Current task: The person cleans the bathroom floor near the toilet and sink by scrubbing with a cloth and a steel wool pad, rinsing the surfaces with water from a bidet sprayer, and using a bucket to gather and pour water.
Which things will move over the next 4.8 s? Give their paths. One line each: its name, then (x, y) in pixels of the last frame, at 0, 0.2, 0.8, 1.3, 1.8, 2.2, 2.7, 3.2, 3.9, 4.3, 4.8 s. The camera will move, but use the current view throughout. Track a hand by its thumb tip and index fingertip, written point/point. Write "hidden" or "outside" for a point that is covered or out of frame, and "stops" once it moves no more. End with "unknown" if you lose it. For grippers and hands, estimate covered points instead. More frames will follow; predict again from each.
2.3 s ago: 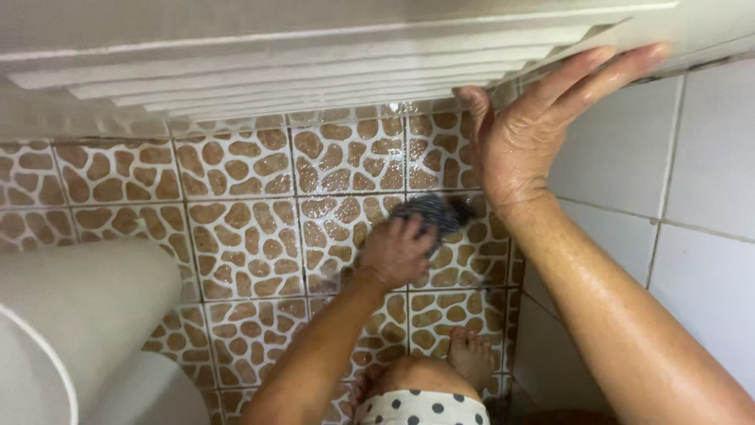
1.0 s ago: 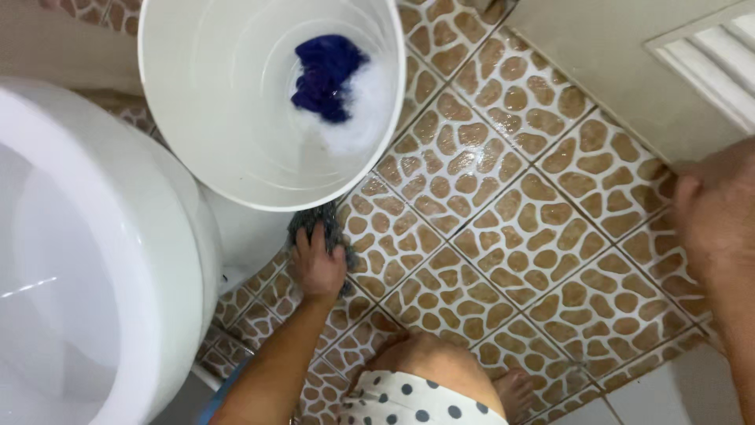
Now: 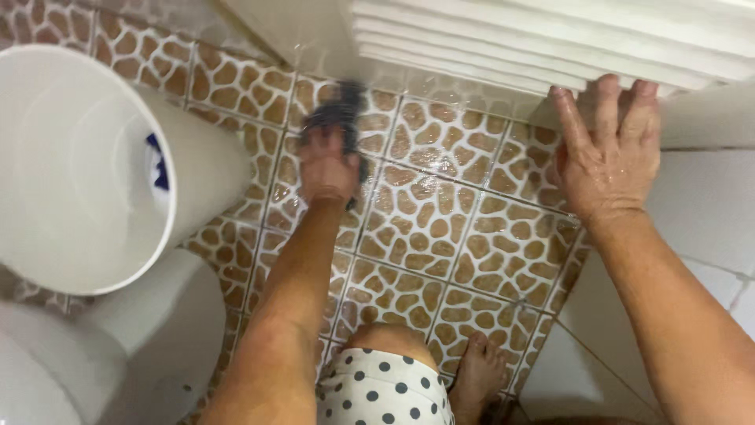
gray steel wool pad: (336, 120) (441, 146) (449, 215) (277, 337) (228, 243) outside (472, 392) (505, 415) (498, 383) (493, 383) outside
left hand: (365, 167)/(351, 134) (451, 191)/(438, 154) (430, 258)/(439, 227) (304, 346)/(274, 334) (262, 273)/(235, 235) (305, 420)/outside (476, 357)/(478, 388) (381, 409)/outside (494, 351)/(504, 374) (490, 355)/(495, 379) outside
right hand: (569, 139)/(558, 101) (615, 166)/(650, 117) (528, 182)/(536, 140) (430, 151)/(407, 107) (229, 204)/(179, 199) (141, 372)/(145, 359) (270, 343)/(249, 369) (302, 355)/(254, 394) (304, 356)/(256, 396) (300, 351)/(255, 388) (296, 348)/(255, 387)

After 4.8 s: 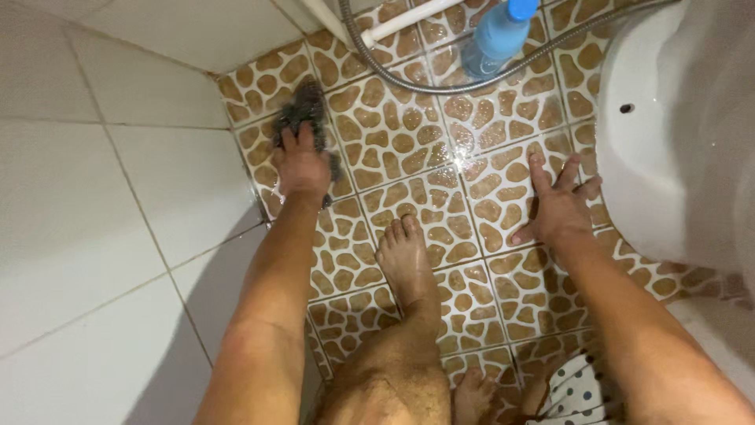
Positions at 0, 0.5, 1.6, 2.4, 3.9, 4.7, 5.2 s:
gray steel wool pad: (303, 118) (315, 194) outside outside outside outside outside
left hand: (326, 160)/(307, 128) (353, 231)/(332, 205) unknown
right hand: (519, 246)/(534, 156) (526, 245)/(533, 166) outside outside unknown

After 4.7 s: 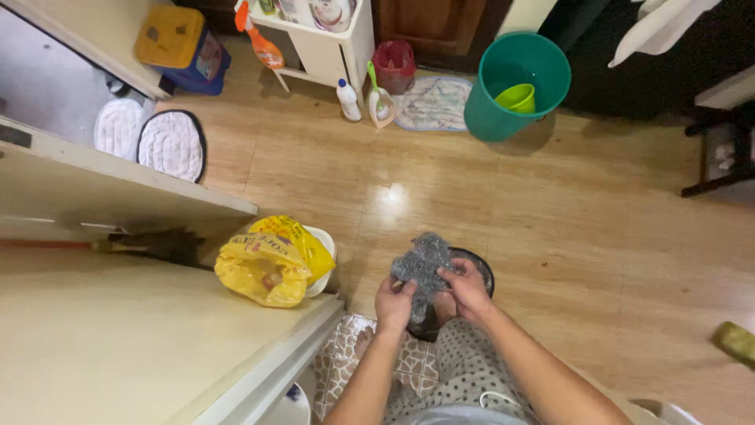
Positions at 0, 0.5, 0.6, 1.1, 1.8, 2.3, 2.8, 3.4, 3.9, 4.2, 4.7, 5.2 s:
gray steel wool pad: (422, 269) (422, 245) (412, 255) (399, 306) (360, 290) (360, 308) (360, 308) (360, 308) (360, 308) (360, 308) hidden hidden
white plastic bucket: (293, 407) (293, 407) (293, 407) (293, 407) (293, 407) (293, 407) (277, 395) outside outside outside outside outside
dark blue cloth: (291, 393) (291, 393) (291, 393) (291, 393) (291, 393) (291, 393) (291, 393) (291, 393) (295, 409) (298, 418) outside outside
left hand: (413, 278)/(408, 270) (412, 257)/(402, 252) (401, 269)/(394, 265) (379, 356)/(375, 352) (356, 368)/(354, 364) outside outside outside outside outside outside outside
right hand: (440, 266)/(447, 257) (434, 234)/(432, 226) (422, 244)/(418, 238) (379, 327)/(381, 322) (358, 365)/(348, 352) (333, 422)/(321, 406) (326, 395)/(320, 395) outside outside outside outside outside

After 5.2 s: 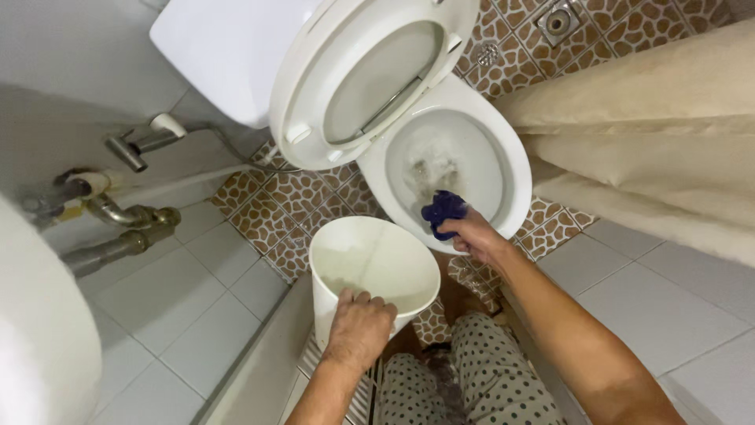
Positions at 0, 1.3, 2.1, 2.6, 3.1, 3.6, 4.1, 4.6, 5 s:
white plastic bucket: (372, 277) (332, 258) stops
dark blue cloth: (445, 214) (379, 245) (166, 286) (140, 241) (155, 248) (150, 235) (130, 237) (92, 276) (112, 224)
left hand: (389, 328)/(385, 323) (366, 292)/(332, 266) outside outside outside outside outside outside outside
right hand: (438, 226)/(440, 219) (348, 302)/(350, 297) outside outside outside/(4, 307) (28, 306)/(31, 285) outside outside outside

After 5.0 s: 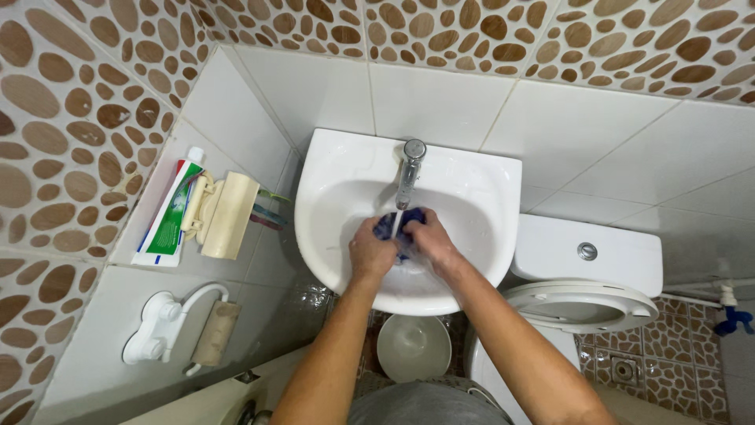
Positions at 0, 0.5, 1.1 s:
left hand: (400, 245)/(383, 219) (400, 249)/(385, 225) (381, 235)/(369, 220)
right hand: (409, 227)/(412, 213) (415, 167)/(398, 141) (403, 160)/(413, 146)

